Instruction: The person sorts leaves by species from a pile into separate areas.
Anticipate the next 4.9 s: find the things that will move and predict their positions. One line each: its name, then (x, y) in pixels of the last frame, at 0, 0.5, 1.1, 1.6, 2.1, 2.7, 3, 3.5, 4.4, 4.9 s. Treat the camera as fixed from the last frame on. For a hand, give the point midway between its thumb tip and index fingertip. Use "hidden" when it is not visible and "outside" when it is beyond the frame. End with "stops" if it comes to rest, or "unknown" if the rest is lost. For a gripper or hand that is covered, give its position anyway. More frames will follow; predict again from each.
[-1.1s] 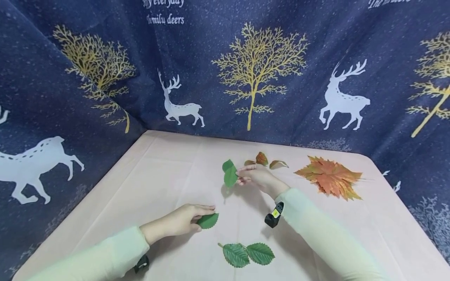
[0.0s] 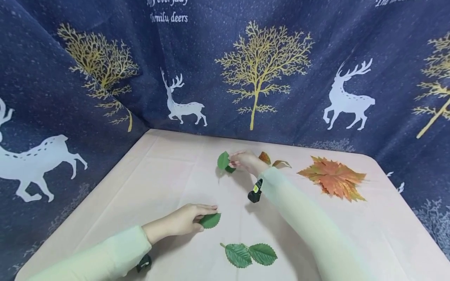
right hand: (226, 159) (223, 159) (223, 159) (224, 158) (228, 155) (234, 158) (239, 159) (246, 164) (258, 197) (260, 227)

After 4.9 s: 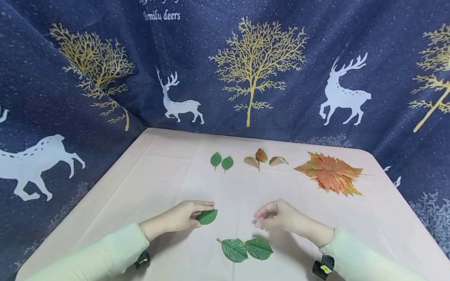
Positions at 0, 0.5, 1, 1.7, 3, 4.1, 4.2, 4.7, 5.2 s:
dark green veined leaf: (259, 248) (259, 248) (256, 244) (252, 215) (235, 202) (230, 185) (228, 181) (220, 174) (215, 164)
right hand: (255, 223) (257, 244) (258, 247) (254, 216) (239, 202) (232, 186) (231, 183) (222, 175) (217, 168)

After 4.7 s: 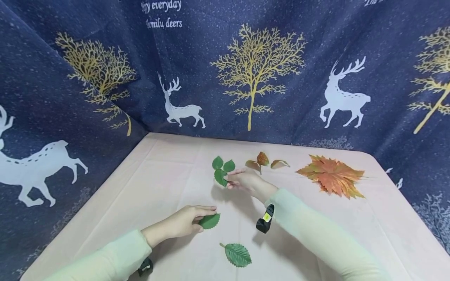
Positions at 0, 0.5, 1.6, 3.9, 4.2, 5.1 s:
dark green veined leaf: (221, 177) (217, 168) hidden (206, 164) stops

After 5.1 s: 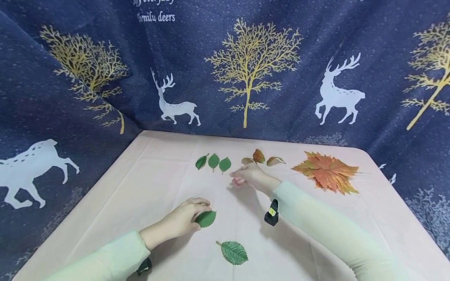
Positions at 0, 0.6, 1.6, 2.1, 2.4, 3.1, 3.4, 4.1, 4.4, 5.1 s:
smooth green leaf: (205, 219) (205, 219) (207, 220) (207, 220) (207, 220) (207, 209) (206, 201) (203, 184) (203, 181) (203, 179)
left hand: (203, 219) (202, 216) (201, 221) (201, 222) (200, 225) (201, 211) (199, 203) (195, 186) (196, 183) (196, 182)
right hand: (230, 176) (233, 205) (236, 245) (236, 254) (235, 253) (235, 253) (235, 252) stops

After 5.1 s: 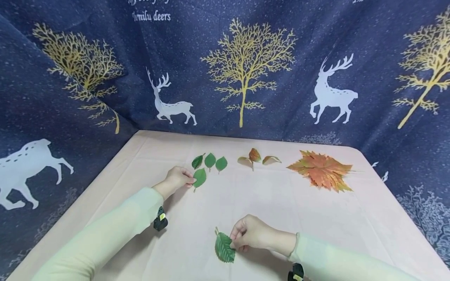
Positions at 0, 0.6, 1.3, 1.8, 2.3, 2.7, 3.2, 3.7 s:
dark green veined leaf: (225, 247) (225, 243) (223, 231) (221, 216) (217, 203) (215, 190) (213, 183) (212, 183)
right hand: (231, 247) (231, 244) (229, 233) (228, 218) (223, 204) (218, 191) (216, 184) (215, 185)

